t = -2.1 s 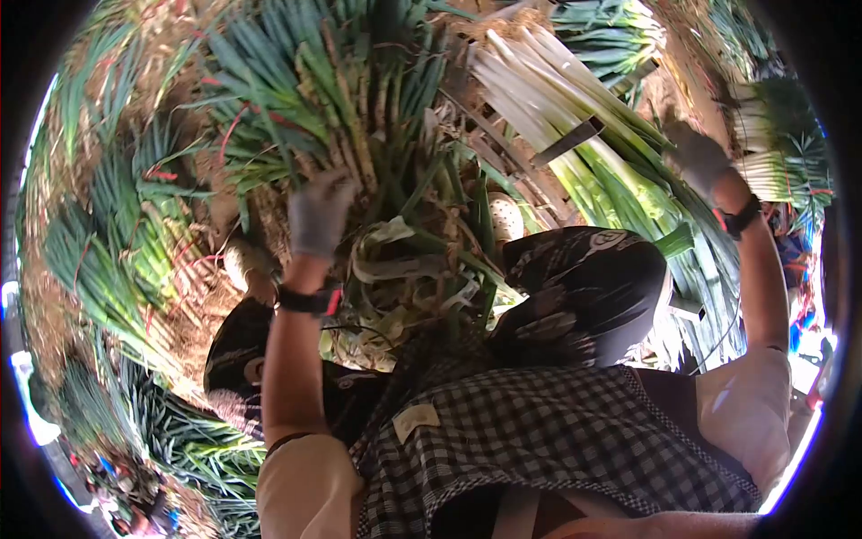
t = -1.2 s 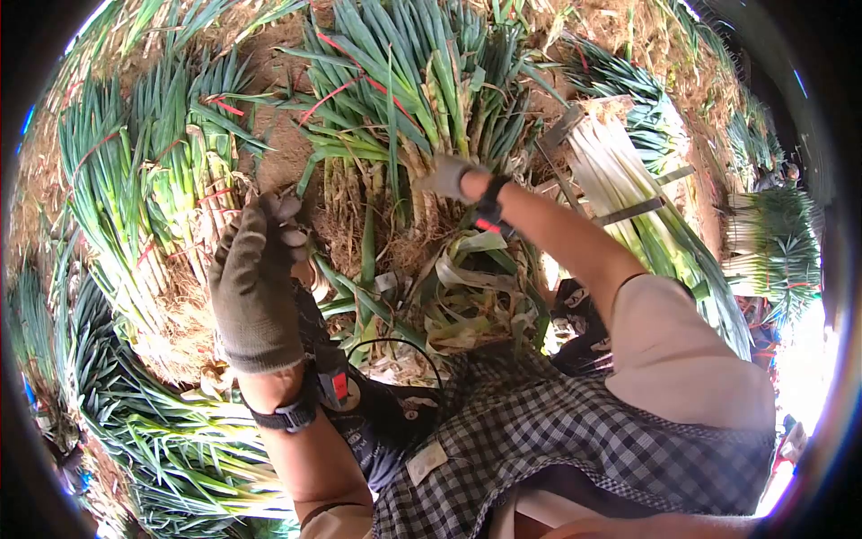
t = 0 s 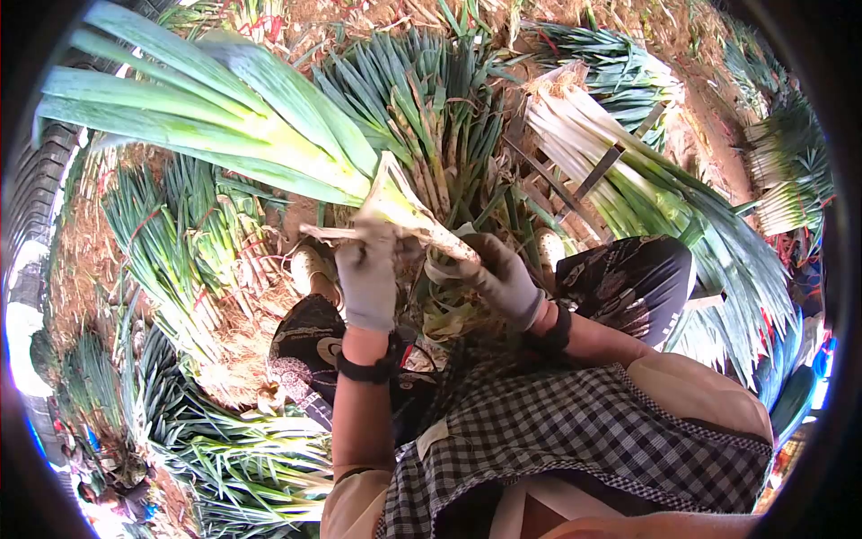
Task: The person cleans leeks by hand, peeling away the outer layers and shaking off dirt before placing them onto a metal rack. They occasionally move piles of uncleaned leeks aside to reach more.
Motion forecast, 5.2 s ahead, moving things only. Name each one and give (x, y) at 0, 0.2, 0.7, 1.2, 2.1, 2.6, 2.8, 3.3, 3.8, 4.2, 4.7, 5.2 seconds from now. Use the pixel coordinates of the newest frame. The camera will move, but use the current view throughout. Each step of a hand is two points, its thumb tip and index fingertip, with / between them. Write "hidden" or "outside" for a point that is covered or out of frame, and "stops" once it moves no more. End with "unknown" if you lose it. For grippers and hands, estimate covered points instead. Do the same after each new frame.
large leek with a thick white stalk: (391, 205) (381, 205) (329, 235) (340, 248) (350, 219) (375, 216) (374, 204) (310, 234) (323, 191) (271, 240) (257, 262) (266, 263)
left hand: (390, 234)/(398, 232) (432, 277)/(432, 290) (362, 239)/(360, 228) (415, 263)/(436, 267) (318, 220)/(322, 223) (428, 287)/(415, 289) (344, 299)/(368, 295) (338, 248)/(328, 225) (372, 275)/(376, 264) (233, 203)/(243, 191) (231, 229)/(233, 226) (228, 233)/(238, 236)
right hand: (462, 266)/(460, 241) (483, 253)/(470, 235) (451, 303)/(435, 311) (464, 302)/(436, 299) (444, 298)/(440, 263) (440, 281)/(432, 261) (456, 259)/(446, 259) (448, 278)/(431, 264) (470, 264)/(455, 261) (434, 258)/(443, 252) (340, 281)/(337, 261) (330, 307)/(342, 278)

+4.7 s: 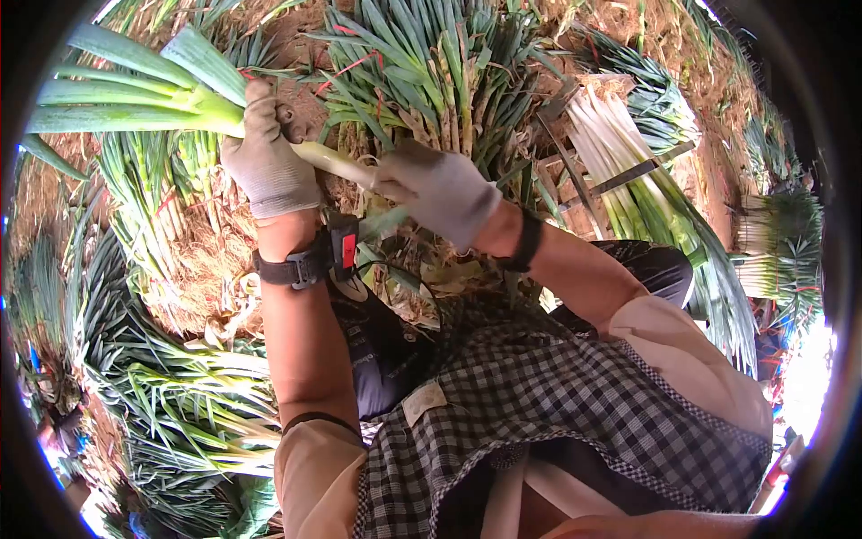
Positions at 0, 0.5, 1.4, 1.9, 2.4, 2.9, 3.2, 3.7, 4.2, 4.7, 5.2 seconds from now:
large leek with a thick white stalk: (290, 143) (298, 149) (201, 196) (267, 160) (198, 213) (288, 201) (307, 203) (302, 191) (347, 165) (344, 174) (353, 172)
leek with branching green leaves: hidden hidden hidden hidden hidden (489, 118) (469, 113) (486, 95) (426, 160) (473, 57) (419, 149)
left hand: (273, 90)/(275, 88) (262, 97)/(272, 105) (142, 177)/(151, 191) (191, 113)/(205, 130) (151, 183)/(157, 198) (250, 157)/(273, 158) (260, 169)/(282, 180) (297, 158)/(314, 163) (392, 153)/(390, 148) (383, 159)/(383, 156) (391, 166)/(398, 168)
right hand: (383, 195)/(387, 172) (365, 224)/(380, 194) (598, 301)/(591, 270) (308, 166)/(307, 212) (587, 339)/(571, 321) (434, 285)/(419, 250) (475, 143)/(468, 136) (473, 107)/(492, 104) (437, 232)/(443, 205) (514, 121)/(493, 127) (444, 169)/(443, 147)

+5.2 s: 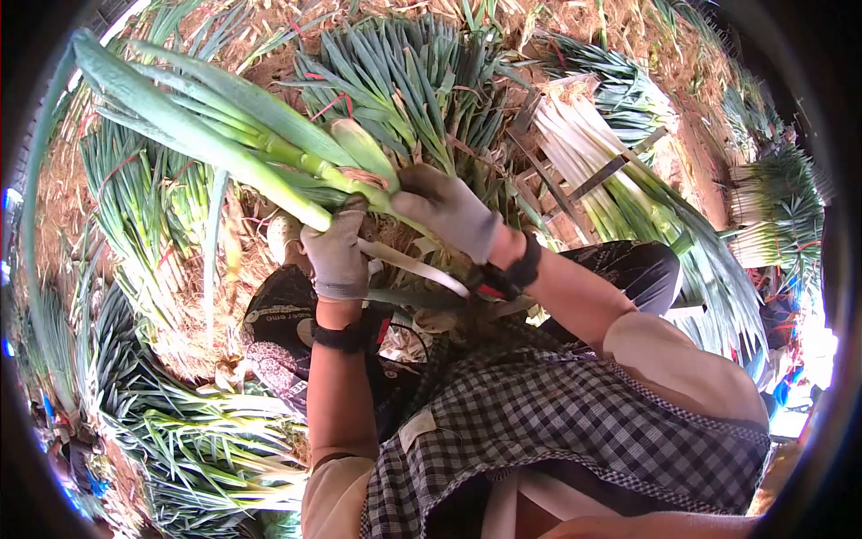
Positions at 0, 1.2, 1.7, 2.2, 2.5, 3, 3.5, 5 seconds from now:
large leek with a thick white stalk: (321, 220) (310, 213) (287, 222) (308, 218) (325, 214) (324, 215) (327, 216) (359, 233)
leek with branching green leaves: (370, 193) (359, 198) (417, 162) (380, 234) (383, 230) (390, 234) (386, 233) (417, 252)
left hand: (354, 210)/(361, 210) (349, 202)/(344, 194) (307, 196)/(311, 200) (340, 197)/(343, 192) (361, 195)/(353, 187) (360, 200)/(350, 186) (362, 208)/(352, 200) (414, 237)/(405, 216)
right hand: (397, 207)/(398, 184) (406, 258)/(411, 241) (458, 223)/(461, 225) (462, 317)/(459, 302) (395, 210)/(411, 180) (387, 229)/(388, 204) (423, 260)/(432, 240) (476, 298)/(472, 293)

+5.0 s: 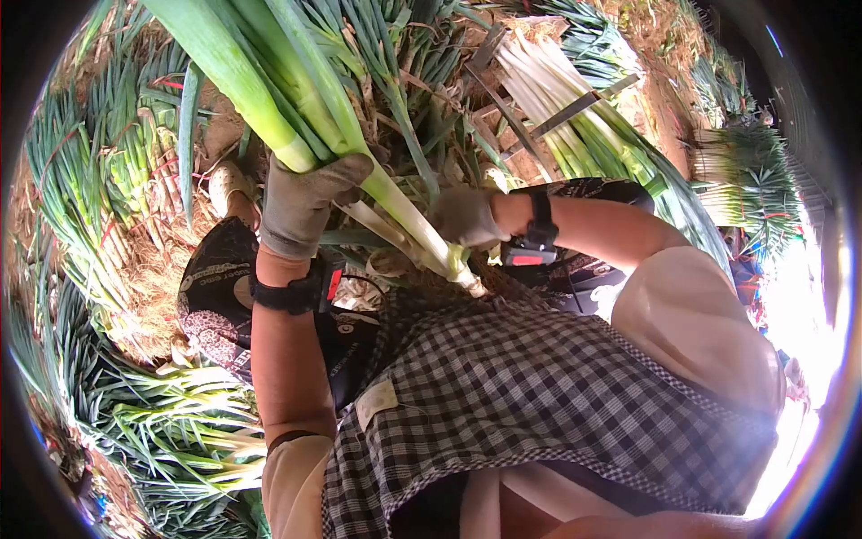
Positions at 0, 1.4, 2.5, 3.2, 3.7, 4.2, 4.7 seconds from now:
large leek with a thick white stalk: (299, 159) (136, 187) (178, 147) (140, 168) (353, 14) outside outside
leek with branching green leaves: (370, 175) (164, 176) (205, 134) (154, 172) (373, 5) outside hidden
slender leek with narrow leaves: (418, 159) (418, 159) (393, 110) (361, 118) hidden hidden hidden
left hand: (365, 159)/(354, 136) (136, 156)/(137, 163) (214, 119)/(198, 98) (120, 152)/(120, 145) (327, 23)/(360, 13) outside unknown
right hand: (437, 235)/(432, 231) (481, 299)/(481, 303) (391, 125)/(403, 113) (370, 220)/(366, 184) outside/(348, 10) outside outside

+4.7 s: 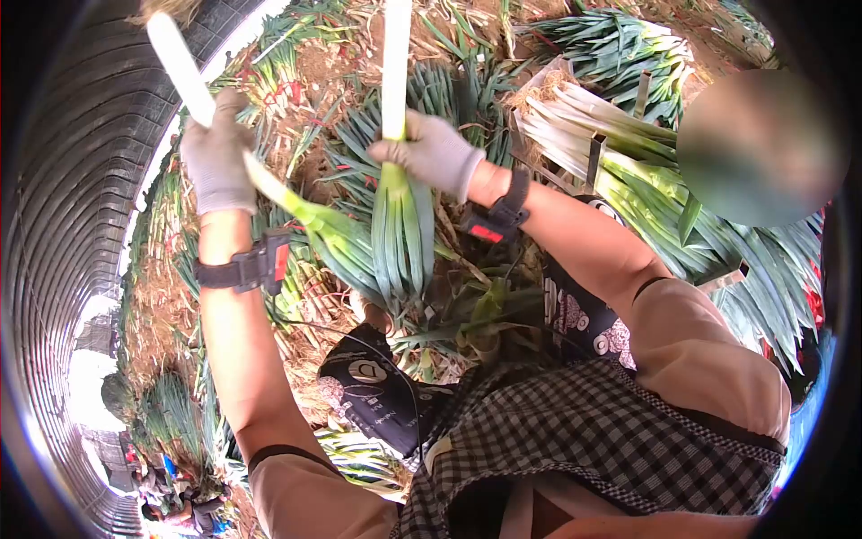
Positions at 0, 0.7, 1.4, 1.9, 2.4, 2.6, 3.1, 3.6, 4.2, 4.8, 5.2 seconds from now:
large leek with a thick white stalk: (393, 141) (347, 165) (312, 218) (100, 161) outside (668, 43) (644, 120) (637, 148) (636, 159) (630, 168) (635, 166)
leek with branching green leaves: (269, 186) (268, 212) (295, 234) (87, 199) outside (664, 61) (639, 133) (632, 157) (632, 170) (626, 177) (629, 177)
left hand: (236, 86)/(239, 94) (189, 92)/(229, 92) (254, 161)/(263, 156) unknown
right hand: (372, 153)/(384, 148) (324, 175)/(343, 148) (315, 239)/(310, 227) (304, 255)/(299, 196) unknown

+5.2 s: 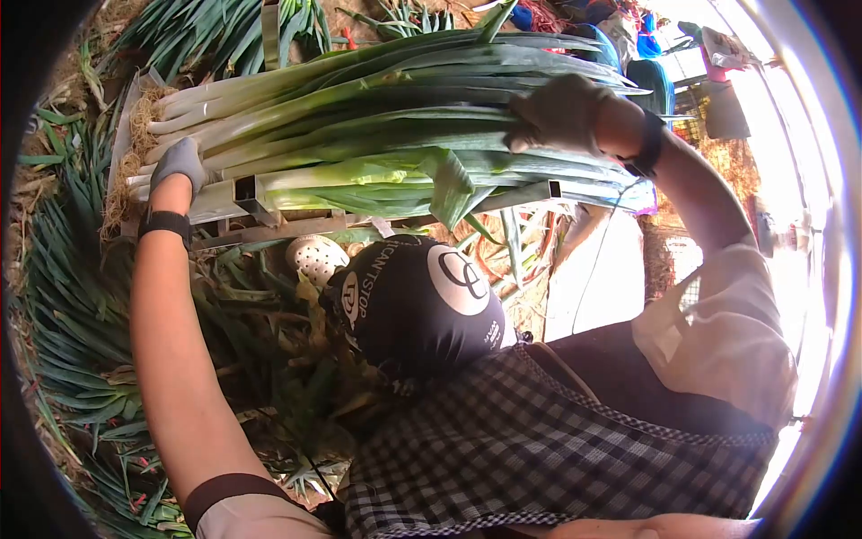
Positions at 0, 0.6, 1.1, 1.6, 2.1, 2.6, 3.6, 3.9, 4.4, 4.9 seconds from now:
slender leek with narrow leaves: hidden hidden (226, 448) (256, 491) (270, 509) (274, 504) (284, 524) (284, 518) outside outside
left hand: (206, 173)/(196, 151) (157, 344)/(152, 337) (267, 530)/(264, 521) (265, 517)/(270, 505) (293, 520)/(303, 511) (297, 508)/(302, 501) (266, 535)/(266, 524) outside/(273, 529) outside outside
right hand: (509, 138)/(510, 111) (520, 184)/(515, 140) (235, 436)/(232, 409) (284, 493)/(276, 474) outside/(249, 522) outside/(261, 524) (323, 530)/(306, 509) (329, 476)/(308, 453) outside/(300, 533) outside

